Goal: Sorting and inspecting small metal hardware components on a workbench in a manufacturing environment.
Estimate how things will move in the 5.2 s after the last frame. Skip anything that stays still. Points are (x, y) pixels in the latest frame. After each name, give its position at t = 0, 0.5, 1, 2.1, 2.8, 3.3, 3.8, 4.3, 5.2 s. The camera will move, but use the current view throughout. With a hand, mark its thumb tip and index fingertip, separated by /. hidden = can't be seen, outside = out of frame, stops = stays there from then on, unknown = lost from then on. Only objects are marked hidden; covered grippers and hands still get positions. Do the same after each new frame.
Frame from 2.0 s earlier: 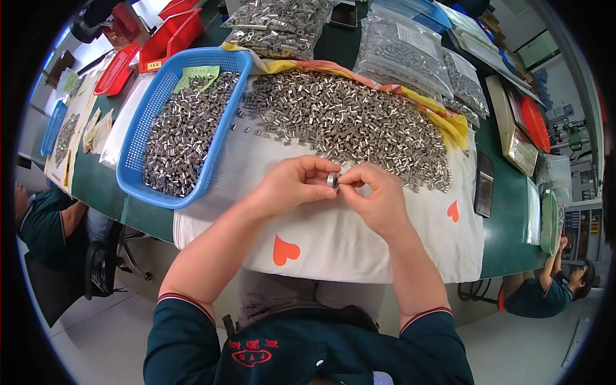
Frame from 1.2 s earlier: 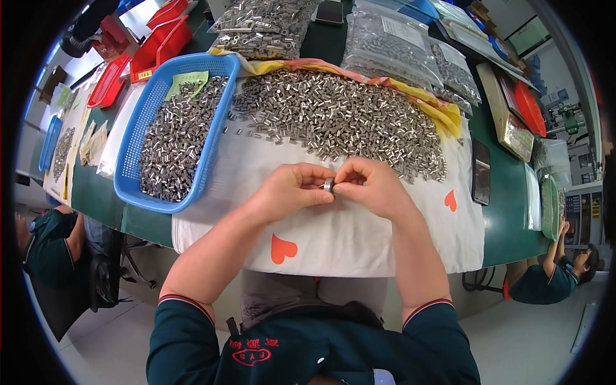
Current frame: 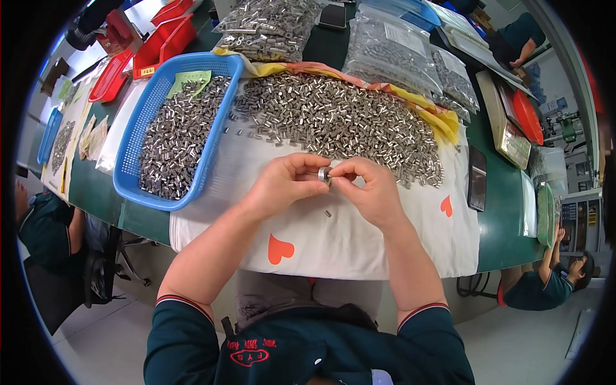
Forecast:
silver metal ring gauge: (324, 174) (312, 176) (322, 174) (349, 161) (320, 163) (341, 209) (324, 177) (324, 172) (329, 182)
small metal sleeve: (330, 175) hidden hidden hidden hidden hidden (297, 219) stops
left hand: (323, 186)/(326, 164) (313, 188)/(317, 167) (324, 183)/(328, 168) (347, 169)/(353, 154) (317, 173)/(326, 157) (338, 221)/(347, 199) (322, 191)/(329, 167) (322, 184)/(329, 163) (329, 194)/(334, 173)
right hand: (337, 181)/(335, 175) (326, 184)/(325, 180) (467, 167)/(478, 160) (443, 135)/(437, 126) (335, 183)/(327, 168) (354, 167)/(350, 162) (352, 169)/(347, 165) (351, 159)/(353, 157) (340, 187)/(340, 182)

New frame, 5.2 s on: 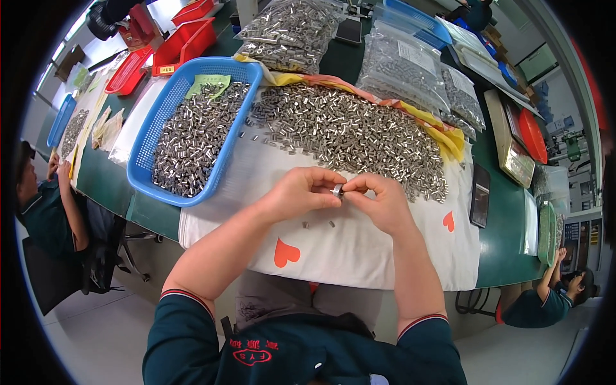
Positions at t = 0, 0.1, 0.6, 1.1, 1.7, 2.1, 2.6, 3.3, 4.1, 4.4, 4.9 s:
silver metal ring gauge: (338, 191) (336, 193) (339, 213) (336, 187) (339, 198) (341, 204) (337, 186) (341, 198) (336, 183) (337, 185) (339, 196)
small metal sleeve: (343, 192) (329, 193) (327, 207) (325, 222) stops
small metal sleeve: hidden hidden hidden (341, 188) (330, 195) (331, 204) (331, 216) stops
small metal sleeve: hidden hidden hidden hidden hidden hidden (343, 187) (332, 195) hidden hidden hidden
small metal sleeve: hidden hidden hidden hidden hidden hidden hidden hidden (341, 183) (341, 186) (331, 194)
left hand: (337, 203)/(343, 183) (337, 204)/(343, 184) (333, 225)/(344, 203) (334, 199)/(339, 179) (337, 212)/(343, 191) (338, 219)/(345, 199) (336, 198)/(341, 178) (338, 210)/(343, 190) (336, 195)/(340, 177) (335, 196)/(339, 176) (337, 207)/(342, 187)
right hand: (348, 196)/(348, 191) (348, 196)/(349, 190) (361, 186)/(364, 183) (347, 195)/(347, 190) (355, 192)/(356, 185) (359, 185)/(363, 184) (349, 192)/(350, 188) (358, 189)/(357, 182) (349, 191)/(346, 184) (348, 192)/(347, 185) (355, 192)/(355, 185)

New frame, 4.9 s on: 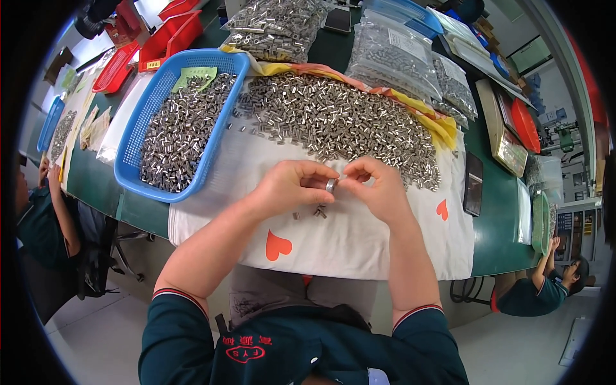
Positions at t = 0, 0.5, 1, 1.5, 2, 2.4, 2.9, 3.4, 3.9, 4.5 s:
silver metal ring gauge: (330, 186) (334, 191) (327, 172) (329, 176) (329, 206) (328, 175) (327, 173) (329, 184) (331, 187) (328, 172)
small metal sleeve: hidden hidden hidden hidden (352, 168) (337, 177) (332, 175) hidden hidden hidden
left hand: (329, 197)/(333, 177) (332, 205)/(337, 186) (327, 183)/(331, 163) (329, 189)/(332, 167) (323, 216)/(335, 197) (326, 187)/(331, 168) (325, 186)/(329, 166) (330, 196)/(334, 176) (328, 200)/(335, 181) (325, 185)/(330, 163)
right hand: (346, 182)/(346, 175) (352, 168)/(351, 164) (339, 178)/(337, 172) (341, 185)/(342, 177) (356, 173)/(360, 171) (345, 180)/(344, 177) (337, 181)/(339, 178) (339, 188)/(340, 184) (352, 170)/(353, 169) (339, 179)/(339, 173)

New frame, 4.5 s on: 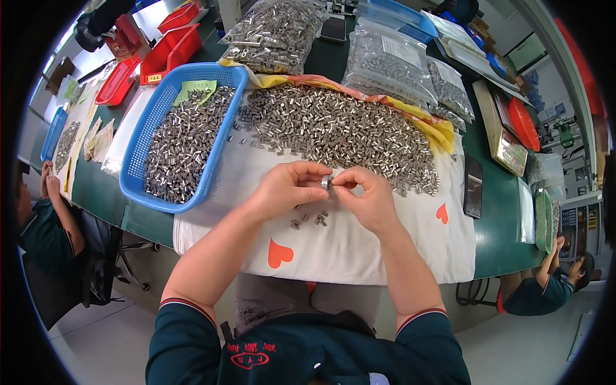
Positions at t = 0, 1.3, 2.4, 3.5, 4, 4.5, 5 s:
silver metal ring gauge: (326, 182) (328, 196) (326, 187) (329, 181) (327, 184) (335, 213) (326, 179)
left hand: (324, 194)/(328, 173) (324, 211)/(334, 192) (324, 201)/(331, 179) (326, 192)/(330, 171) (325, 195)/(330, 176) (331, 223)/(340, 204) (325, 192)/(330, 172)
right hand: (337, 188)/(337, 182) (364, 185)/(364, 182) (340, 190)/(340, 183) (339, 189)/(337, 184) (340, 191)/(338, 185) (350, 175)/(353, 172) (347, 180)/(346, 176)

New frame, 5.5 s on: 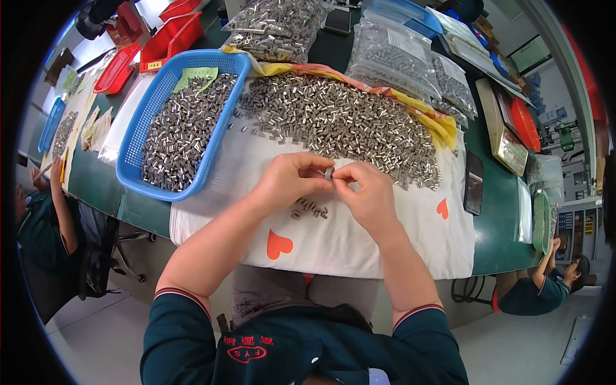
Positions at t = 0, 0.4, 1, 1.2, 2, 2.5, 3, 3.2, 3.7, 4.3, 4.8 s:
silver metal ring gauge: (329, 173) (330, 181) (335, 205) (332, 186) (331, 178) (336, 213) (345, 215) (342, 203) (336, 174) (339, 163) (342, 167)
small metal sleeve: (333, 175) (321, 181) hidden hidden hidden hidden hidden hidden hidden hidden hidden
left hand: (327, 185)/(330, 166) (329, 195)/(335, 174) (328, 217)/(340, 196) (330, 201)/(336, 181) (327, 188)/(333, 168) (330, 225)/(339, 204) (335, 229)/(347, 209) (338, 219)/(348, 199) (335, 189)/(343, 167) (334, 178)/(341, 156) (335, 181)/(340, 158)
right hand: (340, 180)/(339, 175) (345, 184)/(343, 178) (359, 170)/(359, 167) (356, 170)/(356, 167) (341, 184)/(342, 179) (336, 165)/(334, 159) (341, 164)/(340, 161) (347, 161)/(345, 156) (352, 167)/(349, 158) (348, 175)/(347, 169) (347, 172)/(348, 169)

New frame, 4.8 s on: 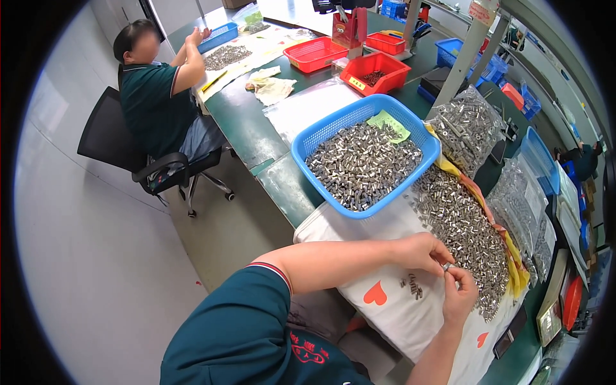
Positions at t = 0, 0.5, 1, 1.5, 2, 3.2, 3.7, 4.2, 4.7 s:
silver metal ring gauge: (448, 268) hidden hidden hidden (446, 232) (439, 262) (433, 274) (424, 296) (439, 265)
small metal sleeve: hidden hidden hidden hidden (446, 261) (442, 264) (429, 269) hidden hidden
left hand: (437, 275)/(449, 260) (433, 286)/(447, 275) (422, 300)/(437, 292) (426, 301)/(439, 293) (442, 238)/(450, 223) (434, 269)/(443, 256) (428, 280)/(439, 269) (413, 301)/(431, 293) (431, 273)/(443, 262)
right hand: (447, 273)/(449, 272) (452, 279)/(455, 277) (460, 271)/(459, 269) (464, 274)/(463, 272) (449, 265)/(450, 262) (444, 271)/(446, 267) (440, 277)/(444, 271) (441, 257)/(443, 257) (447, 268)/(449, 265)

